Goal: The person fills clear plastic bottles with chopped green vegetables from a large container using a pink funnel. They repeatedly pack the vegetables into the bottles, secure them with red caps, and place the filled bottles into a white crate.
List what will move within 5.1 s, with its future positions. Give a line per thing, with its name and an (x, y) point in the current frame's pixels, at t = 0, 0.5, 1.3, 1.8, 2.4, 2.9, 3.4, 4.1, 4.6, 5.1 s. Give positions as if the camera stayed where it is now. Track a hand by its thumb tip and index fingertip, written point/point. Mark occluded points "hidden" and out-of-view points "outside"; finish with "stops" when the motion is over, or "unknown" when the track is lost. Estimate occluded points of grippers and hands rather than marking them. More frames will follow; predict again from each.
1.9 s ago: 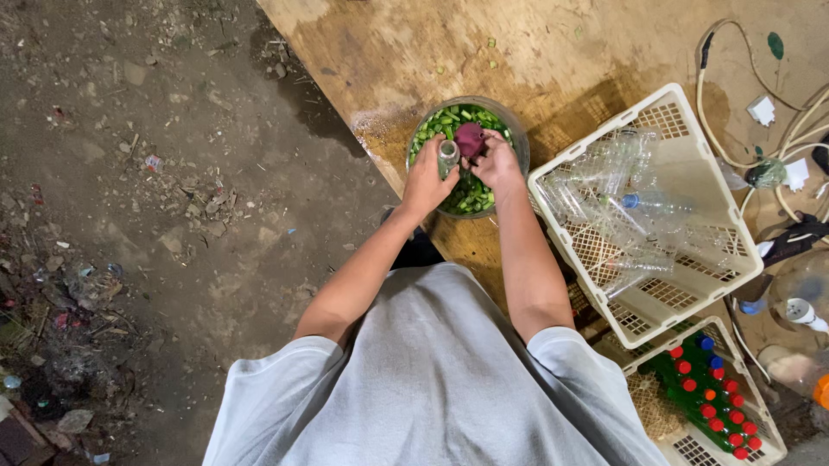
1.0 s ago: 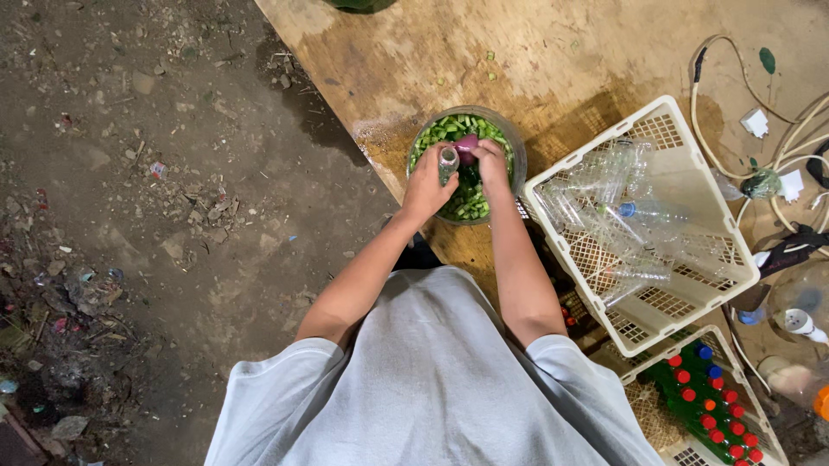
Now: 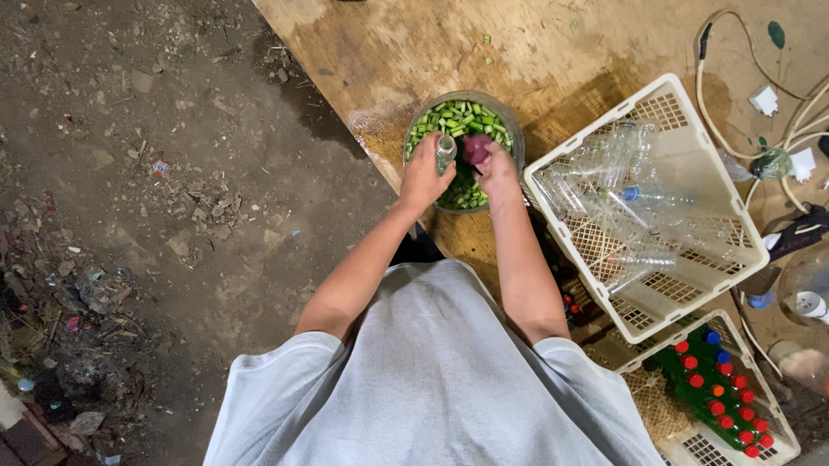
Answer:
pink funnel: (477, 149) (485, 120) (443, 144) stops
clear plastic scoop cup: hidden hidden hidden hidden (470, 143) (477, 135) (478, 127) (472, 142) (471, 146) hidden
right hand: (486, 144)/(481, 142) (490, 127)/(490, 125) (468, 151)/(466, 144) (435, 184)/(441, 176) (460, 152)/(470, 134) (468, 136)/(475, 120) (475, 130)/(483, 112) (470, 145)/(468, 127) (466, 149)/(463, 139) (463, 146)/(462, 140)

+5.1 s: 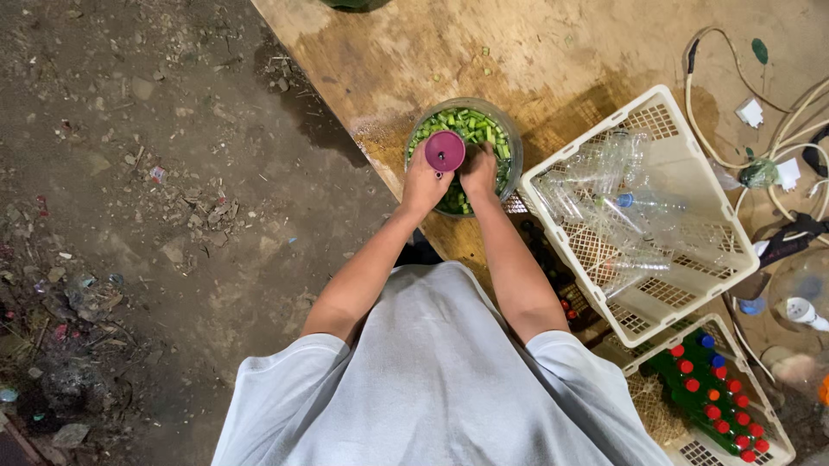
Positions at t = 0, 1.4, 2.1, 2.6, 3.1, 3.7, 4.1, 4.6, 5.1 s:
clear plastic scoop cup: hidden hidden (468, 146) (473, 149) (479, 158) (487, 160) stops
right hand: (463, 156)/(462, 150) (449, 164)/(452, 154) (471, 159)/(474, 136) (486, 145)/(498, 158) (495, 142)/(500, 138) (495, 146)/(500, 141) stops

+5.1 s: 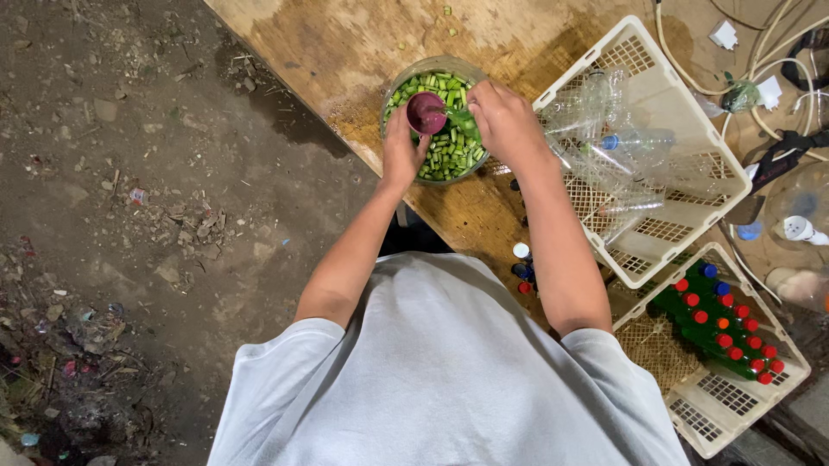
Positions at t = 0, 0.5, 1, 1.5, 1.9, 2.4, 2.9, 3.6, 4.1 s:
right hand: (471, 103)/(474, 103) (475, 102)/(477, 97) (480, 99)/(479, 103) (482, 102)/(479, 100) (494, 100)/(479, 101) (488, 97)/(474, 100) stops

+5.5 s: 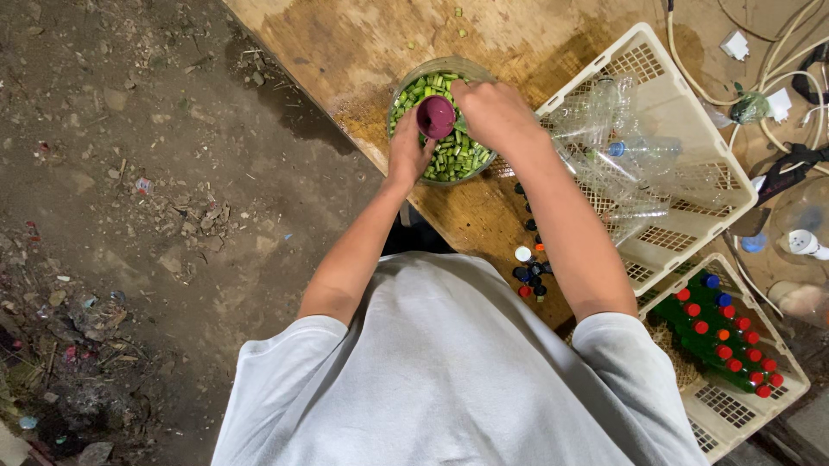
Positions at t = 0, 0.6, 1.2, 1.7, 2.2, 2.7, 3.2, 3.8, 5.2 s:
clear plastic bottle: (425, 140) (424, 140) (423, 140) (424, 136) (424, 137) (422, 122) (422, 122) (457, 118) (564, 280)
pink funnel: (435, 118) (436, 118) (434, 119) (432, 115) (432, 114) (465, 97) (433, 103) (462, 91) (462, 91)
clear plastic scoop cup: (464, 122) (463, 121) (463, 122) (466, 127) (457, 128) (450, 130) (452, 121) (484, 113) (484, 113)
left hand: (433, 138)/(420, 101) (433, 142)/(417, 103) (433, 139)/(419, 104) (433, 134)/(420, 103) (430, 134)/(418, 99) (430, 128)/(420, 95) (430, 129)/(421, 95) (468, 128)/(467, 92) (559, 286)/(581, 269)
right hand: (483, 106)/(462, 93) (481, 105)/(463, 99) (482, 108)/(459, 92) (464, 105)/(467, 99) (467, 100)/(456, 109) (477, 102)/(474, 103) (463, 118)/(459, 111) (515, 163)/(513, 154) (535, 295)/(542, 284)

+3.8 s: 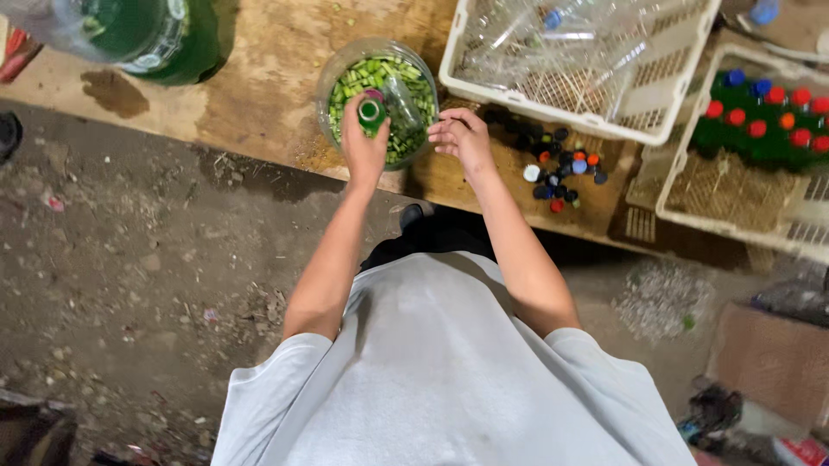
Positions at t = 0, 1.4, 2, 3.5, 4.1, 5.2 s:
clear plastic bottle: (370, 119) (573, 191) (578, 187) (597, 155) (606, 155) (625, 166)
red bottle cap: (557, 205) (565, 211) hidden (647, 142) (657, 143) (663, 160)
left hand: (387, 121)/(362, 94) (574, 200)/(582, 172) (578, 196)/(586, 169) (597, 162)/(613, 121) (607, 170)/(623, 119) (625, 176)/(642, 116)
right hand: (449, 121)/(442, 115) (564, 222)/(564, 207) (563, 216)/(566, 212) (629, 155)/(634, 132) (634, 157)/(649, 141) (637, 156)/(653, 153)

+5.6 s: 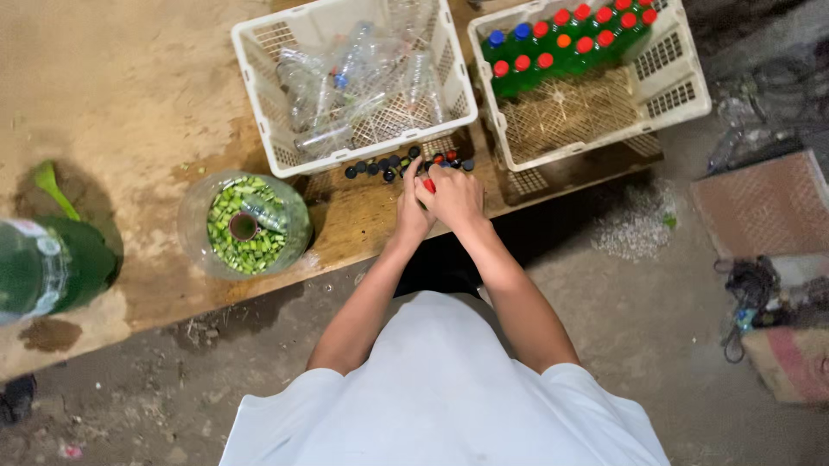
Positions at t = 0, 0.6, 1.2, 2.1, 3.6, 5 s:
clear plastic bottle: (424, 194) (519, 196) (597, 168) (563, 90) (541, 77) (541, 77)
red bottle cap: (429, 186) (526, 192) (607, 158) (565, 87) (537, 66) (537, 66)
left hand: (435, 186)/(417, 156) (525, 201)/(522, 164) (598, 178)/(590, 148) (565, 124)/(543, 93) (522, 113)/(501, 92) (383, 125)/(365, 114)
right hand: (417, 181)/(436, 181) (514, 198)/(537, 191) (601, 163)/(619, 151) (567, 91)/(577, 75) (518, 81)/(512, 85) (383, 103)/(380, 103)

